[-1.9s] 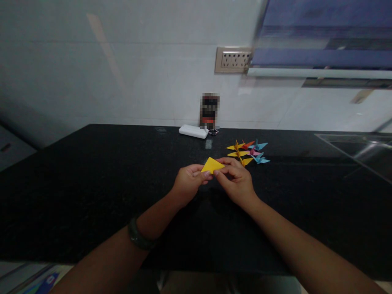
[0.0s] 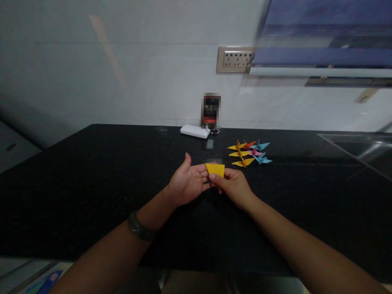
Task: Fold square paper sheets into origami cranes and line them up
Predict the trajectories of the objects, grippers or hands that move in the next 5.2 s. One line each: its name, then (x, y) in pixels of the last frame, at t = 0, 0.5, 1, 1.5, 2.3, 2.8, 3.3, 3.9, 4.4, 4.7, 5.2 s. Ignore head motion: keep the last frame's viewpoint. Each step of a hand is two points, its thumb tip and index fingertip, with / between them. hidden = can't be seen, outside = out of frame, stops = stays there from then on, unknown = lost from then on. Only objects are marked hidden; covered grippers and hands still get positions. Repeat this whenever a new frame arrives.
yellow folded origami paper: (216, 171) (212, 170) (211, 175) (211, 176) (209, 178) (207, 178) (209, 180) (209, 180) (211, 180) (212, 179) (211, 173)
left hand: (187, 152)/(219, 165) (212, 171)/(220, 166) (211, 170)/(214, 168) (211, 168)/(215, 170) (206, 168)/(211, 169) (211, 169)/(211, 171) (214, 173)/(212, 173) (210, 165)/(212, 177) (212, 169)/(212, 180) (214, 172)/(212, 178) (213, 171)/(212, 173)
right hand: (210, 175)/(209, 178) (212, 174)/(214, 171) (215, 170)/(218, 168) (217, 172)/(212, 168) (217, 181)/(206, 176) (213, 178)/(212, 177) (209, 178)/(214, 189) (209, 179)/(215, 190) (206, 182)/(212, 192) (207, 181)/(212, 192) (210, 175)/(212, 186)

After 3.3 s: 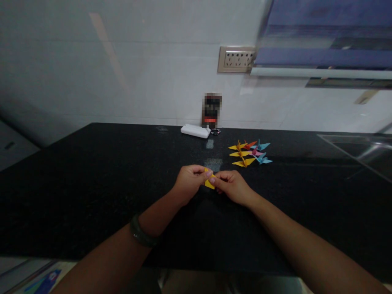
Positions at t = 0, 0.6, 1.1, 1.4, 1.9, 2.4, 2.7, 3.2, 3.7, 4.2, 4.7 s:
yellow folded origami paper: (209, 180) (210, 180) (212, 180) (213, 179) (212, 173) (211, 172) (207, 176) (213, 174) (214, 170) (213, 175) (214, 181)
left hand: (215, 174)/(213, 174) (211, 166)/(213, 177) (213, 169)/(213, 180) (215, 172)/(213, 179) (214, 171)/(212, 173) (213, 170)/(211, 167) (211, 169)/(211, 172) (212, 173)/(206, 173) (214, 172)/(209, 166) (215, 173)/(210, 171) (214, 176)/(211, 174)
right hand: (210, 178)/(214, 189) (210, 179)/(215, 190) (207, 182)/(213, 193) (208, 181)/(213, 192) (211, 176)/(213, 186) (213, 176)/(215, 182) (211, 177)/(213, 184) (216, 170)/(218, 173) (214, 173)/(216, 175) stops

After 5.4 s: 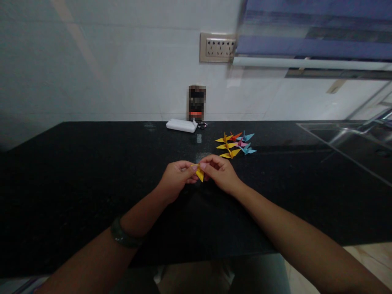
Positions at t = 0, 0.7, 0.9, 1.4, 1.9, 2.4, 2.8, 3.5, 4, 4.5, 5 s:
yellow folded origami paper: (200, 174) (199, 176) (198, 174) (198, 164) (197, 163) (199, 166) (199, 168) (199, 175) (200, 170) (199, 171) (199, 174)
left hand: (201, 167)/(199, 170) (199, 166)/(198, 172) (199, 164)/(198, 169) (204, 172)/(199, 163) (198, 164)/(195, 161) (198, 164)/(195, 165) (199, 166)/(195, 164) (199, 169)/(195, 167) stops

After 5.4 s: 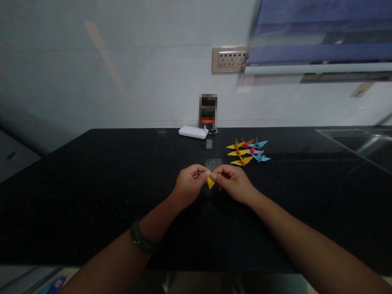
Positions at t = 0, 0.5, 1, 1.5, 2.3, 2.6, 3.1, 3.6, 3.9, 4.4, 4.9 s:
yellow folded origami paper: (210, 181) (210, 173) (211, 174) (211, 172) (208, 171) (208, 171) (208, 172) (207, 173) (207, 173) (207, 176) (208, 177)
left hand: (212, 173)/(209, 174) (216, 177)/(215, 179) (214, 177)/(211, 183) (208, 171)/(208, 172) (207, 171)/(208, 166) (209, 172)/(209, 168) (207, 172)/(210, 167) (210, 173)/(210, 171) (209, 171)/(209, 172) (208, 173)/(210, 174) (208, 174)/(211, 176)
right hand: (211, 175)/(213, 179) (213, 171)/(214, 177) (213, 171)/(215, 178) (214, 172)/(214, 166) (212, 172)/(215, 176) (213, 172)/(213, 174) (213, 170)/(211, 175) stops

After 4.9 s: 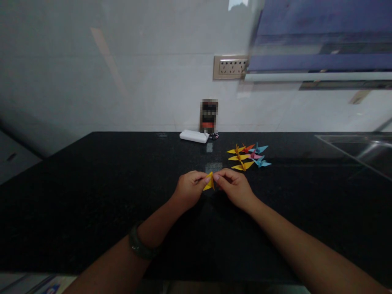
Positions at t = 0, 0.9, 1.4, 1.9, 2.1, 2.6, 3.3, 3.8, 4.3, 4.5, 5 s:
left hand: (209, 178)/(211, 180) (210, 180)/(213, 183) (209, 179)/(212, 182) (209, 179)/(211, 182) (209, 179)/(211, 183) (209, 179)/(211, 183) (209, 177)/(212, 173) (214, 185)/(214, 171) (212, 179)/(211, 170) (212, 178)/(213, 174) (209, 173)/(214, 175)
right hand: (215, 176)/(212, 181) (215, 177)/(212, 182) (214, 181)/(209, 179) (214, 181)/(209, 179) (215, 180)/(210, 178) (218, 180)/(214, 180) (218, 174)/(218, 175) (218, 173)/(217, 175) (214, 181)/(208, 183) (214, 183)/(204, 179) (214, 184)/(205, 182)

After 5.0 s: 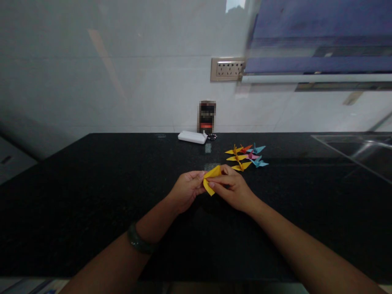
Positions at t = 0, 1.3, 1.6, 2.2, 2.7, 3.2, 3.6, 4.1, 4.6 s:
yellow folded origami paper: (211, 179) (210, 184) (212, 187) (212, 188) (211, 186) (210, 186) (206, 181) (206, 179) (209, 183)
left hand: (207, 173)/(212, 175) (209, 174)/(211, 177) (212, 179)/(213, 180) (213, 184)/(212, 184) (211, 183)/(212, 183) (213, 184)/(210, 183) (208, 178)/(207, 179) (207, 178)/(207, 178) (209, 178)/(210, 178)
right hand: (212, 184)/(203, 182) (208, 188)/(211, 180) (216, 177)/(218, 171) (214, 176)/(213, 175) (216, 170)/(211, 175) (209, 177)/(208, 183) (209, 180)/(209, 179) (214, 182)/(209, 182) (212, 174)/(209, 177)

